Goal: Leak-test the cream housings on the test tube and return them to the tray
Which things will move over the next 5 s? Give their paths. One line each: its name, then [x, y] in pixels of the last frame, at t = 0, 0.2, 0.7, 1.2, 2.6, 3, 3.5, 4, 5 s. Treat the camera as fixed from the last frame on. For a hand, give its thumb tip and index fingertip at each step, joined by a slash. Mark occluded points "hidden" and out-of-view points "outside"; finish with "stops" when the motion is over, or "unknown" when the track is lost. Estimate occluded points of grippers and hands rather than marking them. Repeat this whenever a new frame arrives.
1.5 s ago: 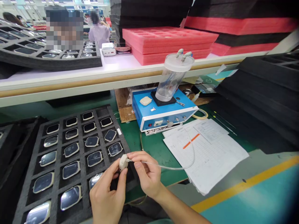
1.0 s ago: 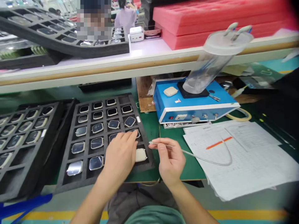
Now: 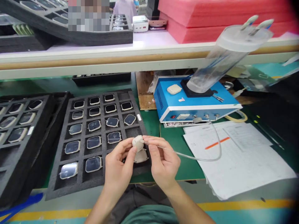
cream watch housing: [138, 143] [138, 143] [138, 142] [139, 142] [139, 141] [139, 141] [138, 141] [134, 136] [134, 133]
cream watch housing: [130, 119] [130, 119] [130, 119] [130, 119] [130, 119] [130, 119] [130, 119] [130, 119] [136, 143]
clear flexible test tube: [203, 159] [203, 159] [203, 159] [204, 158] [205, 156] [205, 156] [209, 158] [212, 162] [202, 158]
left hand: [137, 147]/[138, 141] [137, 147]/[138, 141] [137, 147]/[139, 140] [137, 147]/[139, 140] [137, 146]/[137, 139] [137, 146]/[136, 139] [133, 143]/[135, 136] [131, 127]/[133, 130] [136, 147]/[135, 139]

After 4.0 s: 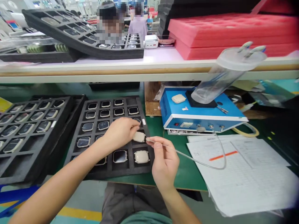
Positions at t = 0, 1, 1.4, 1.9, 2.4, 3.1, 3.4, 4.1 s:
cream watch housing: [137, 121] [140, 143] stops
clear flexible test tube: [208, 166] [199, 161] [196, 160] [196, 159] [197, 158] stops
left hand: [137, 129]/[138, 132] [140, 146]/[140, 139] [140, 147]/[141, 140] [140, 147]/[141, 140] [140, 146]/[139, 139] stops
right hand: [158, 142]/[152, 141] [153, 147]/[148, 144] stops

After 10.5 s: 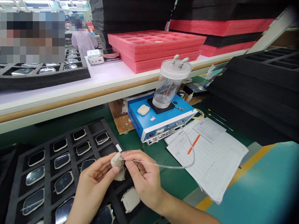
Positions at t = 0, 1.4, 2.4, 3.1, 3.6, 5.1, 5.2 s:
cream watch housing: [117, 161] [117, 161] [112, 157] [110, 154] stops
cream watch housing: [102, 138] [102, 138] [102, 138] [115, 165] [117, 168] [117, 171] [116, 172]
clear flexible test tube: [178, 168] [178, 168] [182, 181] [190, 190] [180, 188] [179, 182] [179, 181]
left hand: [122, 166]/[119, 155] [123, 166]/[119, 155] [108, 156]/[114, 154] [117, 174]/[115, 164] [119, 177]/[113, 170] [121, 180]/[115, 174] [121, 179]/[114, 173]
right hand: [128, 161]/[122, 161] [129, 161]/[122, 161] [129, 166]/[125, 167] [132, 178]/[126, 178] [132, 175]/[126, 175] [132, 171]/[125, 173] [131, 171]/[124, 172]

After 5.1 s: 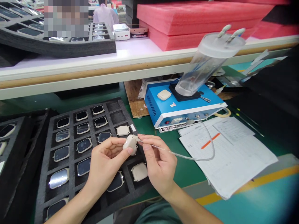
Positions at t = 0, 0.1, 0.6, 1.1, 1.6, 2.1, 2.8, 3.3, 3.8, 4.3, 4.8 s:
cream watch housing: [131, 143] [130, 143] [130, 143] [130, 143] [129, 142] [130, 142] [130, 143] [126, 137] [119, 121] stops
cream watch housing: [115, 181] [115, 181] [115, 181] [115, 181] [115, 181] [115, 181] [115, 181] [115, 181] [115, 181] [116, 171] [123, 164]
clear flexible test tube: [196, 159] [196, 158] [199, 158] [197, 159] [199, 157] [199, 157] [198, 158] [202, 160] [205, 165] [203, 166] [199, 174]
left hand: [136, 148]/[129, 144] [136, 148]/[129, 143] [137, 147]/[129, 142] [136, 148]/[130, 143] [137, 147]/[129, 142] [138, 147]/[129, 142] [136, 147]/[130, 142] [127, 136]/[124, 133] [113, 146]/[115, 140] [114, 180]/[120, 177] [123, 168]/[117, 162]
right hand: [146, 144]/[140, 143] [146, 144]/[140, 142] [146, 143]/[140, 141] [146, 144]/[140, 143] [146, 143]/[140, 141] [146, 142]/[140, 141] [145, 143]/[140, 142] [146, 144]/[141, 143] [146, 148]/[141, 147] [146, 160]/[142, 158] [145, 167]/[140, 167]

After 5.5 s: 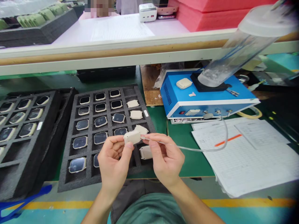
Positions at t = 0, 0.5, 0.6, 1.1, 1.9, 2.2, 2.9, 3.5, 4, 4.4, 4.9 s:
cream watch housing: [132, 138] [133, 137] [133, 137] [132, 138] [134, 134] [134, 134] [135, 134] [134, 127] [127, 93] [124, 97] [124, 97]
clear flexible test tube: [206, 151] [204, 150] [204, 149] [206, 150] [207, 146] [207, 146] [207, 146] [213, 151] [214, 156] [173, 153] [209, 156]
left hand: [133, 141]/[125, 140] [134, 141]/[126, 140] [134, 141]/[126, 140] [133, 141]/[126, 140] [137, 141]/[124, 137] [137, 140]/[124, 137] [136, 140]/[124, 137] [129, 128]/[123, 119] [128, 96]/[128, 92] [106, 127]/[105, 121] [24, 131]/[23, 132]
right hand: [152, 142]/[147, 139] [151, 142]/[147, 140] [150, 142]/[147, 139] [150, 142]/[145, 140] [150, 138]/[145, 136] [150, 138]/[144, 136] [151, 138]/[144, 136] [154, 139]/[148, 138] [151, 145]/[147, 144] [149, 149]/[150, 148] [150, 146]/[147, 145]

